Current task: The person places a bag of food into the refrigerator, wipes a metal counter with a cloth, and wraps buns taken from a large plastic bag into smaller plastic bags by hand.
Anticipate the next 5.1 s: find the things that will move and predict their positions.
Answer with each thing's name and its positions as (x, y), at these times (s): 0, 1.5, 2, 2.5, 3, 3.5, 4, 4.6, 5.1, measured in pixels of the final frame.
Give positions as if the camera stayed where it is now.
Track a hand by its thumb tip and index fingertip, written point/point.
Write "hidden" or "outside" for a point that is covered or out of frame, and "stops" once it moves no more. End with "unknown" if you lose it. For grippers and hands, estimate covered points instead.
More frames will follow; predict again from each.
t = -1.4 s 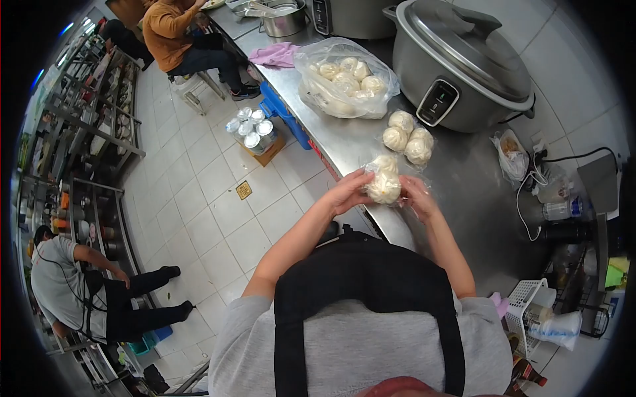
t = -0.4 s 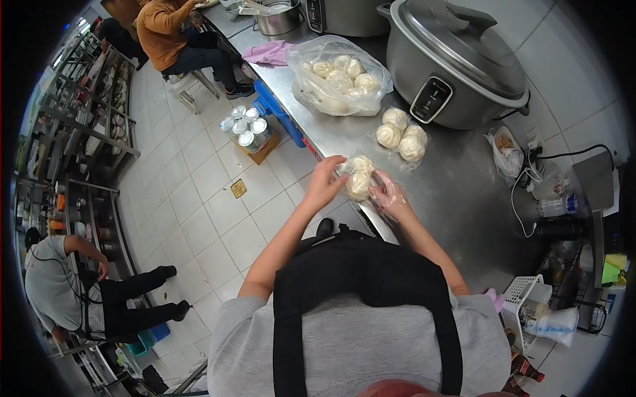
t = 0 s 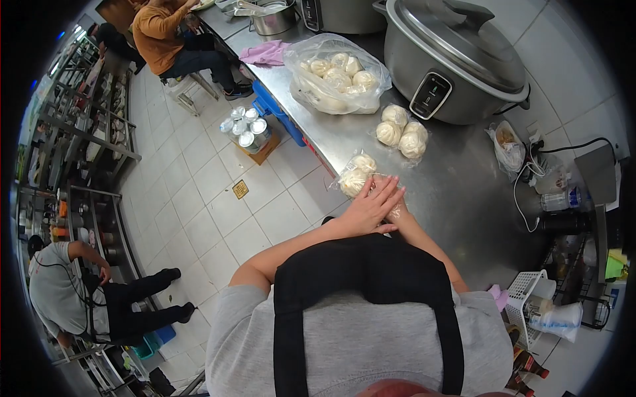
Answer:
small clear bag of two buns: (357, 175) (364, 174) (364, 156) (371, 139) (379, 157) (374, 164) (369, 180) (372, 180) (388, 169)
left hand: (395, 225)/(401, 186) (351, 171)/(358, 154) (350, 164)/(351, 140) (348, 125)/(353, 129) (369, 164)/(375, 138) (364, 181)/(369, 171) (356, 186)/(354, 185) (364, 159)/(354, 143) (389, 178)/(390, 165)
right hand: (362, 195)/(367, 178) (412, 160)/(407, 144) (395, 135)/(397, 124) (400, 128)/(397, 129) (399, 144)/(399, 131) (397, 183)/(395, 172) (394, 187)/(394, 177) (385, 201)/(384, 190) (427, 204)/(432, 182)

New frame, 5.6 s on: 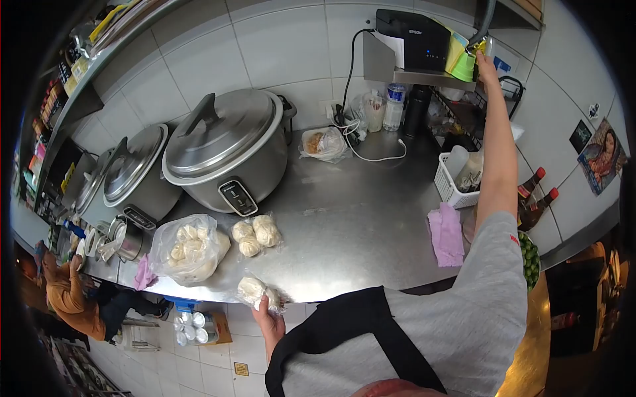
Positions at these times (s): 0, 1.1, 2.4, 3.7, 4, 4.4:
small clear bag of two buns: (257, 294) (263, 296) (261, 294) (273, 220) stops
left hand: (264, 297)/(257, 288) (274, 299)/(262, 291) (251, 298)/(260, 288) (221, 320)/(244, 312) (220, 338)/(230, 329) (210, 337)/(215, 328)
right hand: (479, 47)/(482, 54) (476, 64)/(479, 67) (252, 292)/(251, 272) (218, 217)/(213, 218) (193, 254)/(181, 257) (160, 234)/(159, 231)

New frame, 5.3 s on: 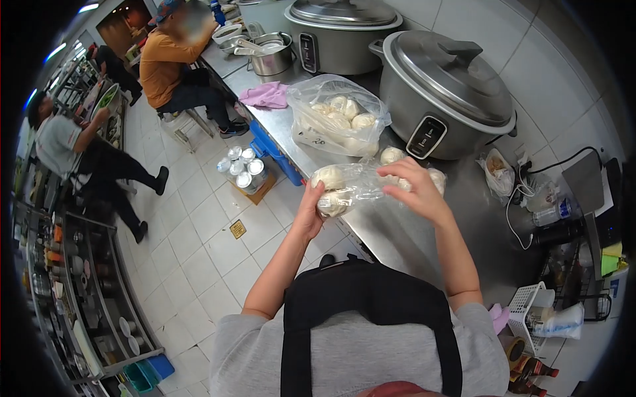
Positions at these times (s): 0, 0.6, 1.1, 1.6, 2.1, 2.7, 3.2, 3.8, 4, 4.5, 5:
small clear bag of two buns: (333, 190) (319, 219) (328, 223) (349, 229) (360, 232) (358, 226) (358, 240) (364, 236) (364, 226) (364, 229) (356, 201)
left hand: (318, 180)/(327, 174) (298, 200)/(317, 197) (313, 211)/(319, 205) (341, 223)/(339, 203) (353, 230)/(353, 206) (346, 223)/(358, 217) (358, 246)/(356, 223) (359, 247)/(364, 226) (358, 233)/(368, 225) (355, 220)/(371, 225) (343, 201)/(357, 193)
right hand: (390, 185)/(387, 174) (359, 212)/(343, 208) (353, 225)/(342, 216) (357, 238)/(356, 213) (381, 226)/(366, 224) (373, 234)/(372, 217) (368, 246)/(370, 223) (375, 236)/(373, 218) (378, 225)/(384, 216) (381, 240)/(376, 226) (367, 222)/(367, 200)

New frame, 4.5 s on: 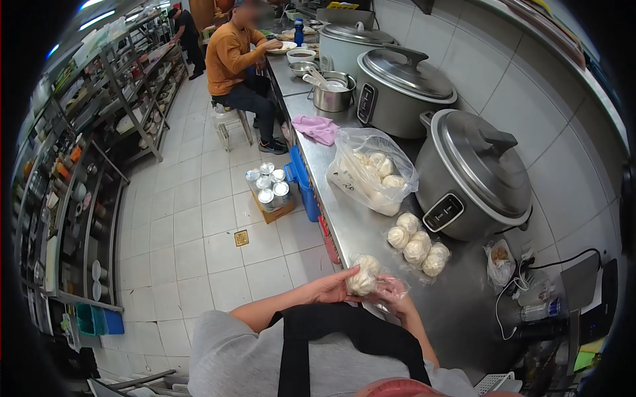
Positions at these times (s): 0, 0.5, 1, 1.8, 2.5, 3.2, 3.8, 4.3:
small clear bag of two buns: (363, 276) (365, 247) (372, 248) (370, 266) (381, 268) (370, 260) stops
left hand: (357, 265)/(370, 274) (354, 243)/(368, 241) (358, 239)/(376, 242) (354, 268)/(350, 269) (348, 263)/(344, 266) (382, 301)/(398, 278) (382, 297)/(403, 276) (381, 289)/(400, 271)
right hand: (374, 290)/(374, 277) (368, 269)/(375, 250) (383, 262)/(385, 249) (376, 278)/(384, 270) (394, 272)/(393, 267) (378, 276)/(383, 265) (373, 277)/(378, 264) (376, 268)/(379, 259)

